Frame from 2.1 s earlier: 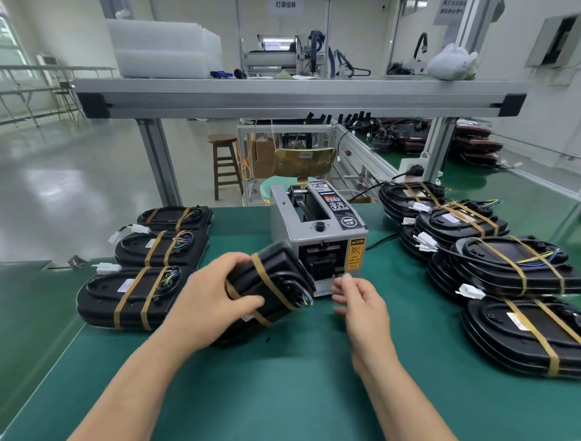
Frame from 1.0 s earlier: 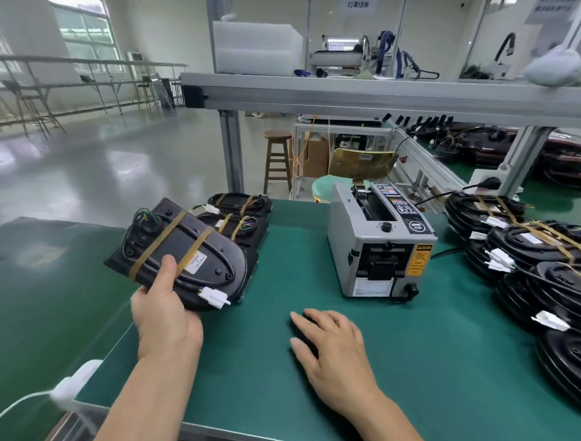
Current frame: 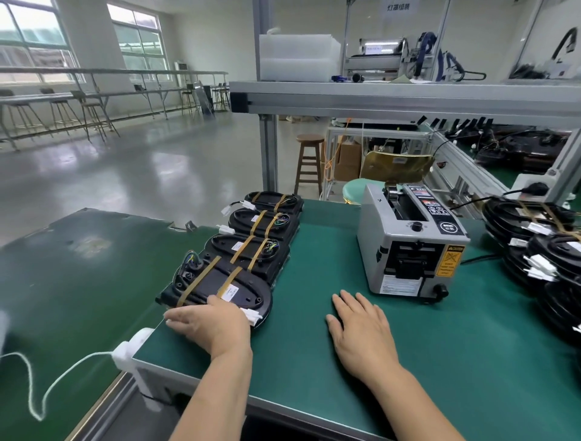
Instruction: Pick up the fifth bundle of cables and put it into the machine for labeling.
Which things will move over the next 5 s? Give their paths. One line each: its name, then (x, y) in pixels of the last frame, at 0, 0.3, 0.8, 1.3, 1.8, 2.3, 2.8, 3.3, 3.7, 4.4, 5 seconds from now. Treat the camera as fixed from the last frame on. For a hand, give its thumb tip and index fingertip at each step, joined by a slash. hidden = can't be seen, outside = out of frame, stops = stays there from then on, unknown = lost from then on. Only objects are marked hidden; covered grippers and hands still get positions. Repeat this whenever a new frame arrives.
black lamp unit with cable and tan bands: outside outside outside outside outside outside outside outside (571, 276) (449, 293) (387, 279)
left hand: (206, 301)/(166, 319) (218, 295)/(169, 281) (340, 283)/(349, 261) (452, 295)/(465, 290) (500, 285)/(506, 293) (496, 281)/(490, 293) (480, 284)/(493, 288) (527, 283)/(500, 300) (476, 298)/(480, 292) (487, 264)/(481, 239) (401, 253)/(389, 236)
right hand: (330, 309)/(334, 288) (329, 314)/(323, 303) (392, 317)/(384, 308) (463, 305)/(451, 291) (520, 289)/(512, 280) outside outside outside outside (479, 289)/(503, 242) (432, 248)/(440, 230)

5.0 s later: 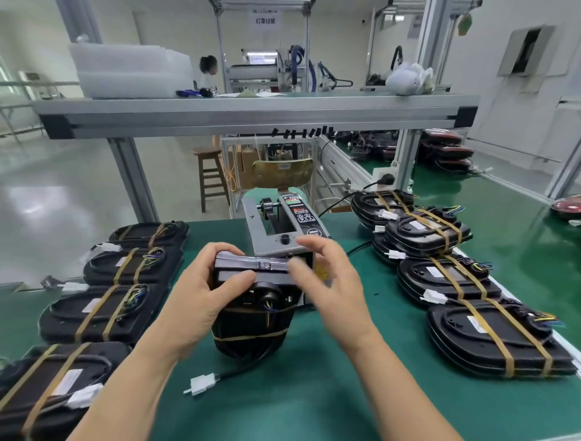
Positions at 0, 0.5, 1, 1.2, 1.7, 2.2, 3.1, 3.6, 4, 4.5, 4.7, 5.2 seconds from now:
black lamp unit with cable and tan bands: (257, 305) (221, 303) (226, 305) (225, 306) (222, 305) (220, 307) (211, 304) (249, 305) (250, 315) stops
left hand: (256, 279)/(246, 260) (211, 273)/(198, 253) (202, 286)/(198, 248) (209, 288)/(211, 254) (207, 272)/(206, 266) (214, 272)/(197, 267) (180, 271)/(173, 273) (236, 311)/(222, 268) (227, 320)/(209, 287) (221, 323)/(201, 296) stops
right hand: (287, 265)/(295, 243) (299, 276)/(296, 278) (295, 271)/(290, 273) (295, 272)/(288, 278) (231, 267)/(226, 268) (229, 270)/(226, 271) (230, 304)/(240, 265) (256, 322)/(247, 273) (310, 276)/(305, 272) (307, 263)/(306, 274) (301, 263)/(301, 275) (298, 263)/(300, 266)

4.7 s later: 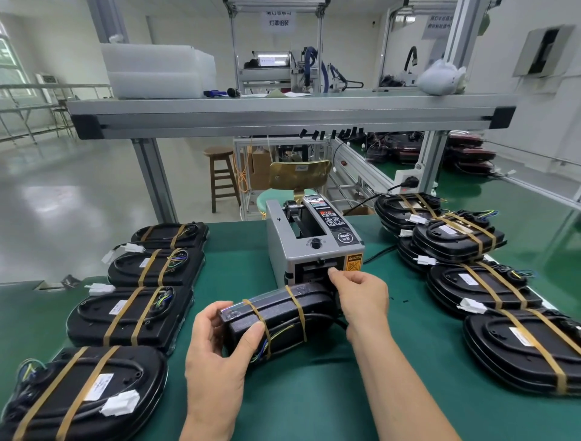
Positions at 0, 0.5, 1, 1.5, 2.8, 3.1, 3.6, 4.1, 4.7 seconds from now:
black lamp unit with cable and tan bands: (279, 319) (280, 323) (271, 336) (265, 337) (269, 330) (268, 329) (272, 321) (285, 325) (283, 325)
left hand: (262, 332)/(237, 305) (259, 329)/(239, 301) (270, 337)/(240, 307) (263, 344)/(241, 314) (261, 341)/(239, 313) (235, 324)/(238, 315) (234, 311)/(241, 311) (243, 306)/(239, 307) (230, 300)/(241, 303)
right hand: (332, 269)/(333, 282) (328, 269)/(330, 272) (269, 299)/(266, 305) (254, 318)/(251, 327) (253, 318)/(249, 330) (246, 319)/(245, 331) (243, 308)/(269, 291) (342, 274)/(340, 273) (323, 269)/(326, 274)

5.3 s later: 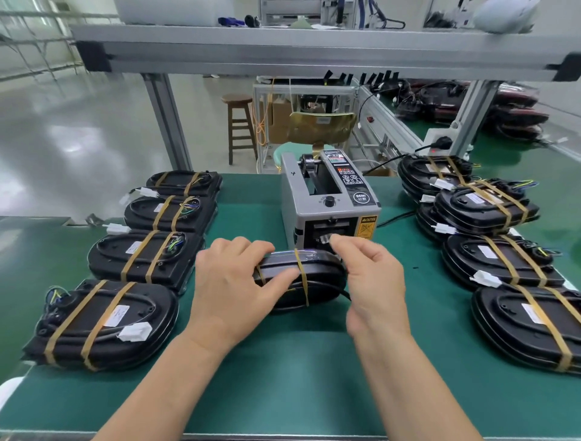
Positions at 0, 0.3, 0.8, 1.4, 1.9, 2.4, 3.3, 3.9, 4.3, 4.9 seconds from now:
black lamp unit with cable and tan bands: (284, 279) (290, 278) (291, 278) (293, 278) (296, 278) (283, 269) (276, 270) (264, 279) (272, 274) (280, 266)
left hand: (293, 269)/(270, 261) (295, 269)/(294, 249) (292, 271)/(296, 251) (296, 264)/(304, 256) (295, 268)/(304, 258) (335, 275)/(311, 241) (316, 288)/(318, 247) (290, 304)/(308, 264) (300, 293)/(308, 254) (288, 284)/(292, 238)
right hand: (331, 237)/(331, 242) (320, 247)/(319, 252) (316, 252)/(314, 258) (312, 253)/(310, 259) (313, 246)/(331, 245) (339, 233)/(339, 244) (344, 234)/(345, 239) (337, 229)/(333, 235) (349, 230)/(351, 237) (315, 238)/(315, 236)

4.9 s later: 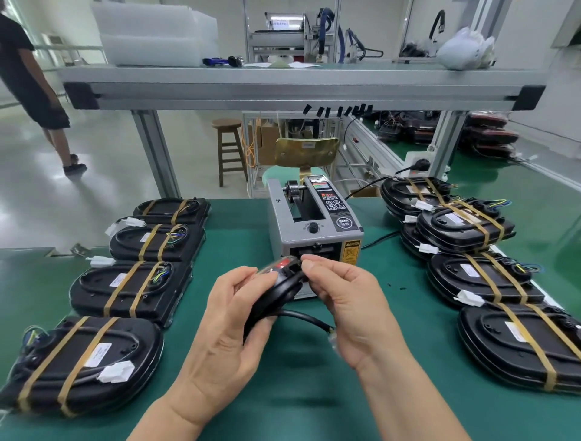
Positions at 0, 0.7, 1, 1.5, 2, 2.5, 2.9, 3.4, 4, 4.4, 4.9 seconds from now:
black lamp unit with cable and tan bands: (263, 296) (259, 297) (258, 297) (262, 298) (262, 298) (260, 299) (259, 299) (263, 298) (261, 306) (304, 303) (287, 319)
left hand: (271, 315)/(273, 269) (269, 314)/(276, 271) (266, 316)/(285, 268) (268, 322)/(280, 276) (268, 321)/(274, 273) (266, 321)/(272, 273) (265, 318)/(265, 270) (253, 328)/(253, 266) (260, 315)/(246, 271) (295, 331)/(288, 256) (261, 343)/(265, 292)
right hand: (297, 267)/(297, 265) (288, 266)/(287, 274) (287, 266)/(291, 277) (295, 267)/(304, 269) (295, 265)/(309, 253) (280, 271)/(296, 252) (269, 272)/(282, 253) (238, 305)/(266, 258) (263, 320)/(269, 274) (279, 320)/(285, 282) (327, 261)/(325, 265)

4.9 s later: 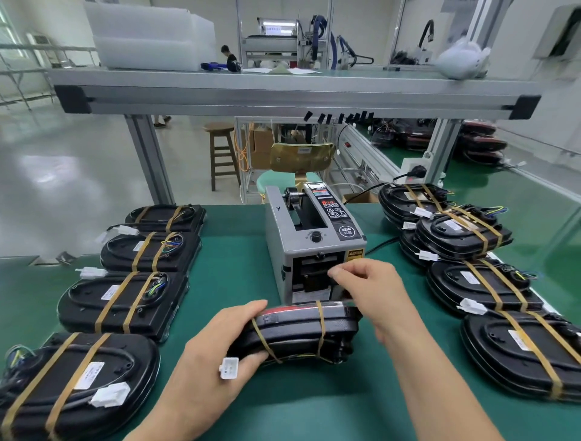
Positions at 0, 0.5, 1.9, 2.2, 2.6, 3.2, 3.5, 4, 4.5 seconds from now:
black lamp unit with cable and tan bands: (292, 333) (282, 330) (278, 330) (276, 330) (276, 331) (287, 325) (286, 322) (288, 323) (284, 321)
left hand: (265, 358)/(269, 305) (257, 362)/(256, 306) (249, 329)/(253, 311) (247, 321)/(253, 311) (253, 317)/(254, 323) (258, 313)/(252, 316) (256, 306)/(254, 307) (301, 333)/(284, 307) (287, 322)/(314, 278)
right hand: (332, 270)/(330, 275) (324, 265)/(327, 268) (260, 317)/(254, 331) (260, 318)/(256, 330) (265, 307)/(279, 305) (329, 282)/(326, 277) (331, 277)/(328, 276) (318, 265)/(324, 269) (334, 269)/(339, 278)

